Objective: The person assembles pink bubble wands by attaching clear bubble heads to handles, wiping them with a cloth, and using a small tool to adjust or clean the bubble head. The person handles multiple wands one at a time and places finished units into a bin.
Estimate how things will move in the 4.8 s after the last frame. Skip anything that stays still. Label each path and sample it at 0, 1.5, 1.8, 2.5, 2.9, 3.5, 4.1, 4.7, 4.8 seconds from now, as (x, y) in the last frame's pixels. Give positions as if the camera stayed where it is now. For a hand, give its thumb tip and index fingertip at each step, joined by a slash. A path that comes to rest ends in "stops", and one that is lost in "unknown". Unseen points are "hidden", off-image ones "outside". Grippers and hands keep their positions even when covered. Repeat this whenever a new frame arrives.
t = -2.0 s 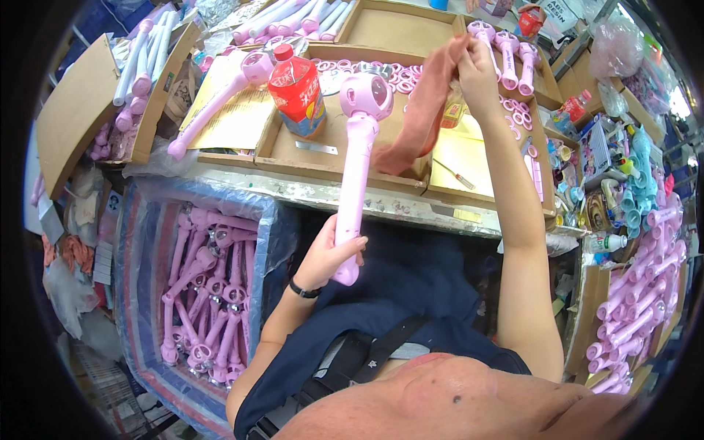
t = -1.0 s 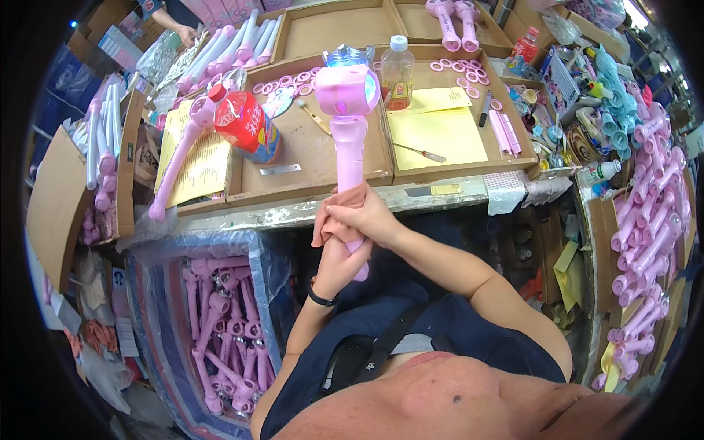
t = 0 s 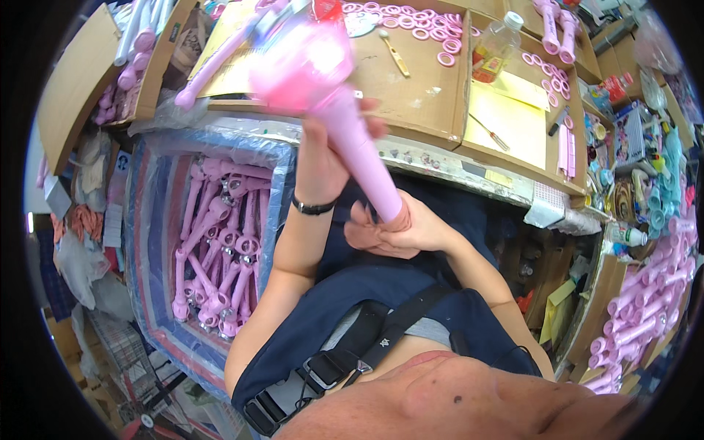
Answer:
pink wand with silver crown: (343, 121) (384, 165) (394, 185) (395, 180) (400, 173) (399, 176) (312, 120) (277, 138) (282, 138)
salmon wiping cloth: (376, 225) (380, 142) (412, 162) (437, 156) (464, 175) (471, 157) (440, 168) (414, 201) (403, 210)
left hand: (291, 129)/(341, 95) (396, 178)/(386, 148) (403, 203)/(404, 156) (402, 214)/(398, 177) (400, 217)/(406, 180) (390, 178)/(402, 172) (272, 113)/(320, 95) (241, 155)/(275, 107) (239, 154)/(281, 102)
right hand: (384, 232)/(379, 206) (422, 109)/(417, 100) (442, 134)/(423, 101) (465, 128)/(446, 111) (453, 142)/(428, 116) (427, 139)/(452, 138) (475, 142)/(438, 137) (398, 186)/(382, 199) (389, 193)/(375, 212)

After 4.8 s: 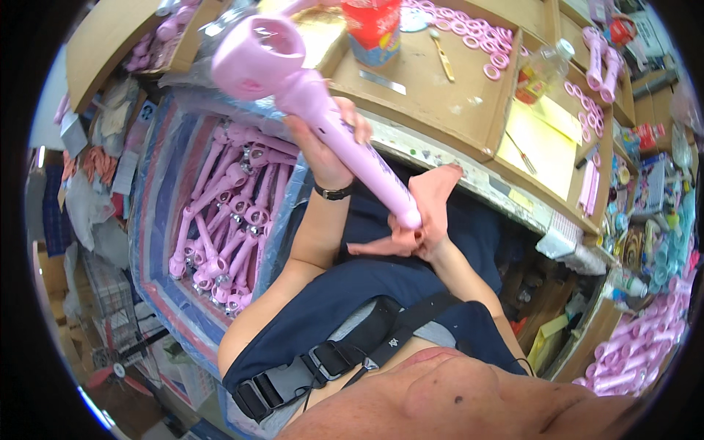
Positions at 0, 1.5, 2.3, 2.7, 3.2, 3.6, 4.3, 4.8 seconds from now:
pink wand with silver crown: (319, 115) (387, 163) (299, 157) (330, 127) (329, 131) (347, 132) (361, 142) (372, 150)
salmon wiping cloth: (424, 211) (446, 82) stops
clear printed label sticker: hidden hidden hidden hidden hidden (593, 158) (445, 153) (440, 154)
left hand: (274, 123)/(327, 79) (394, 198)/(365, 119) (271, 167)/(296, 119) (243, 164)/(267, 114) (261, 151)/(284, 113) (285, 145)/(311, 110) unknown
right hand: (413, 193)/(395, 208) (464, 87)/(470, 82) (564, 128)/(571, 109) (566, 127)/(570, 114) (578, 149)/(579, 140) (597, 179)/(599, 172) (464, 151)/(462, 148) (456, 152)/(455, 152)

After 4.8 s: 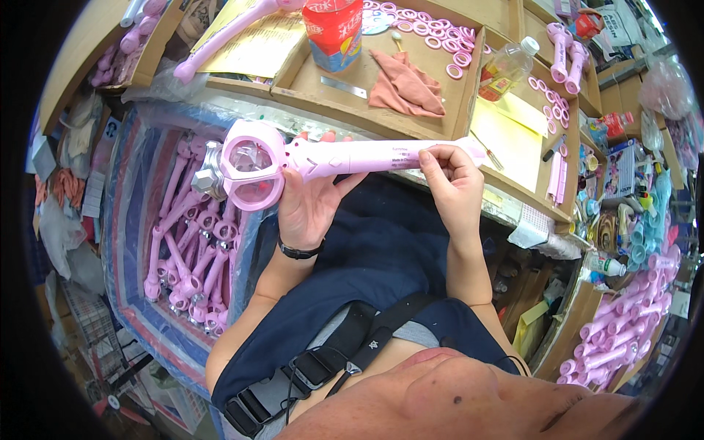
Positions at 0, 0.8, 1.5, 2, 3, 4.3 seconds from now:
pink wand with silver crown: (336, 158) (355, 64) (367, 118) (360, 139) (369, 151) (371, 158)
small screwdriver-like tool: (489, 153) (489, 153) (489, 153) (484, 145) (447, 159) (453, 164)
clear printed label sticker: (405, 157) (389, 177) (376, 193) (368, 202) (352, 221) (351, 228)
left hand: (277, 171)/(308, 131) (385, 147)/(297, 90) (352, 139)/(389, 138) (379, 140)/(338, 89) (380, 156)/(362, 98) (383, 172)/(354, 101)
right hand: (421, 155)/(420, 155) (368, 191)/(387, 164) (360, 246)/(364, 217) (492, 162)/(501, 158) (462, 173)/(470, 164) (461, 174)/(465, 165)

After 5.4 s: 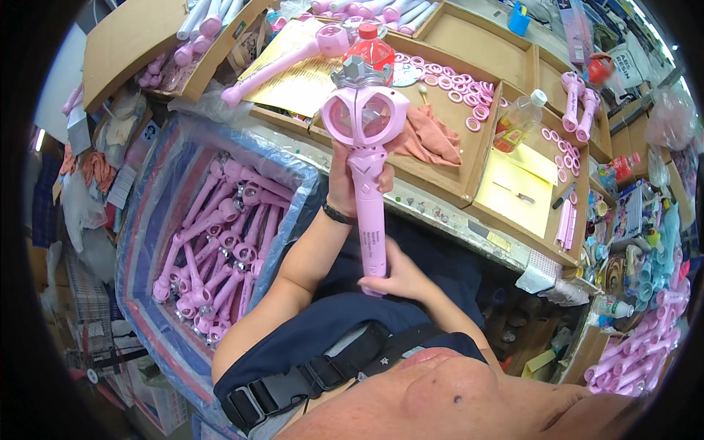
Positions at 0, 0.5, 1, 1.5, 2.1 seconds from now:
pink wand with silver crown: (367, 176) (395, 165) (396, 167) (389, 177) (394, 180)
clear printed label sticker: (372, 244) (399, 229) (406, 234) (402, 240) (406, 244)
left hand: (323, 139)/(384, 123) (405, 178)/(397, 137) (384, 159)/(416, 148) (354, 147)/(404, 129) (357, 175)/(418, 162)
right hand: (370, 277)/(374, 245) (381, 265)/(390, 247) (390, 275)/(396, 256) (391, 282)/(394, 263) (393, 285)/(397, 265)

